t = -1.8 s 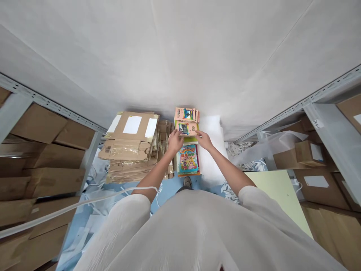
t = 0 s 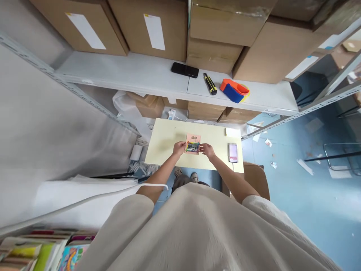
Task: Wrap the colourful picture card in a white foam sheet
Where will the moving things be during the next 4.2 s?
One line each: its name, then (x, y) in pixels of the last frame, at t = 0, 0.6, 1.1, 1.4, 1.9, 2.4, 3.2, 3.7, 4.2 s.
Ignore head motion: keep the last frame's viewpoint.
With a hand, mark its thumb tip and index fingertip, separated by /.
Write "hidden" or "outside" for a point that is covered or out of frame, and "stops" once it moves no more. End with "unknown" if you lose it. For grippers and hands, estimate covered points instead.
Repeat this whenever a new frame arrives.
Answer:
colourful peach picture card: (193, 144) (192, 139) (193, 139) (193, 139) (189, 135) (183, 137) (183, 137) (174, 133) (172, 135)
left hand: (189, 143)/(187, 144) (189, 145)/(190, 141) (189, 147)/(191, 143) (191, 150)/(192, 146) (192, 144)/(191, 143) (180, 145)/(181, 143) (183, 148)/(184, 144) (172, 142)/(173, 141) (166, 145)/(169, 143)
right hand: (200, 146)/(200, 146) (199, 146)/(198, 143) (199, 143)/(199, 143) (197, 143)/(198, 143) (195, 135)/(192, 141) (190, 142)/(191, 144) (189, 139)/(188, 143) (180, 136)/(178, 141) (178, 145)/(177, 146)

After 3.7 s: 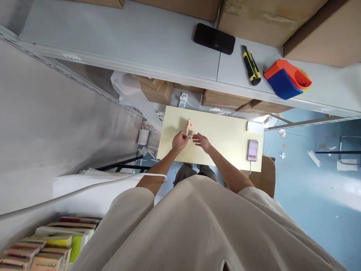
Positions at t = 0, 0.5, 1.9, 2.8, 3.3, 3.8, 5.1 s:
colourful peach picture card: (190, 129) (186, 129) (175, 118) stops
orange and blue tape dispenser: (287, 79) (287, 79) (287, 79) (287, 79) (282, 79) (287, 95) (237, 141)
left hand: (186, 137)/(186, 136) (178, 140)/(182, 137) (171, 135)/(176, 126) (195, 140)/(199, 136) (205, 144)/(208, 139) (210, 145)/(213, 141) (207, 147)/(208, 144)
right hand: (196, 132)/(193, 136) (192, 140)/(190, 140) (179, 138)/(177, 132) (264, 114)/(268, 100) (280, 88)/(284, 78) (280, 108)/(281, 100) (235, 145)/(235, 145)

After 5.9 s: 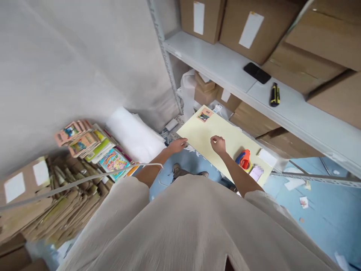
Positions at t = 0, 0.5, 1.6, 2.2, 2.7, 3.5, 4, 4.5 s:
white foam sheet: (135, 135) (135, 135) (132, 136) (131, 136) (131, 137) (137, 137) (177, 134) (202, 140)
left hand: (186, 144)/(189, 140) (154, 154)/(157, 150) (145, 156)/(149, 152) (144, 156)/(148, 152) (145, 155)/(148, 151) (150, 151)/(154, 147) (178, 143)/(182, 140) (196, 146)/(200, 141)
right hand: (213, 140)/(210, 141) (176, 143)/(174, 143) (160, 145)/(161, 145) (159, 144)/(159, 145) (160, 142)/(160, 143) (169, 142)/(168, 141) (201, 140)/(199, 138) (222, 142)/(219, 140)

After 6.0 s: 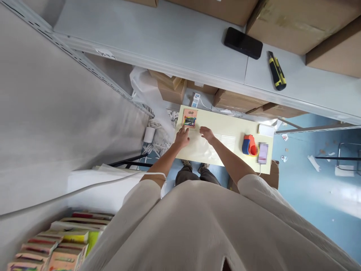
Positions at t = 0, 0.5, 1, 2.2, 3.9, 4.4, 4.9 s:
colourful peach picture card: (190, 117) (190, 118) (190, 118) (216, 145) (217, 144) (215, 141) (205, 142)
white foam sheet: (206, 144) (206, 143) (206, 143) (219, 149) (217, 146) (215, 143) (205, 144)
left hand: (188, 139)/(189, 128) (186, 142)/(189, 129) (186, 143)/(189, 129) (206, 156)/(211, 149) (211, 154)/(214, 148) (218, 151)/(214, 147) (199, 145)/(200, 145)
right hand: (199, 131)/(198, 128) (193, 122)/(195, 124) (193, 125)/(194, 123) (226, 152)/(227, 148) (222, 150)/(221, 147) (222, 140)/(218, 147) (211, 146)/(210, 146)

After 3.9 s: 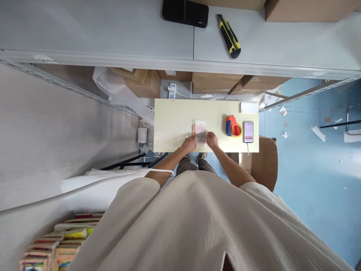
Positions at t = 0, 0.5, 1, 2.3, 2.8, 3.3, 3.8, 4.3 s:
colourful peach picture card: (200, 132) (195, 129) (187, 132) (191, 130) (188, 130) (188, 129) (179, 122) (165, 112)
white foam sheet: (199, 134) (194, 131) (186, 134) (189, 131) (187, 132) (187, 130) (178, 124) (164, 113)
left hand: (194, 143)/(197, 137) (200, 138)/(196, 136) (181, 136)/(183, 136) (184, 132)/(187, 134) (177, 136)/(175, 131) (182, 137)/(182, 134) (174, 131)/(175, 126) (166, 123)/(165, 116)
right hand: (205, 137)/(204, 135) (201, 127)/(198, 135) (192, 135)/(193, 136) (197, 133)/(197, 135) (195, 136)/(197, 135) (193, 136)/(195, 136) (182, 130)/(184, 129) (168, 120)/(169, 119)

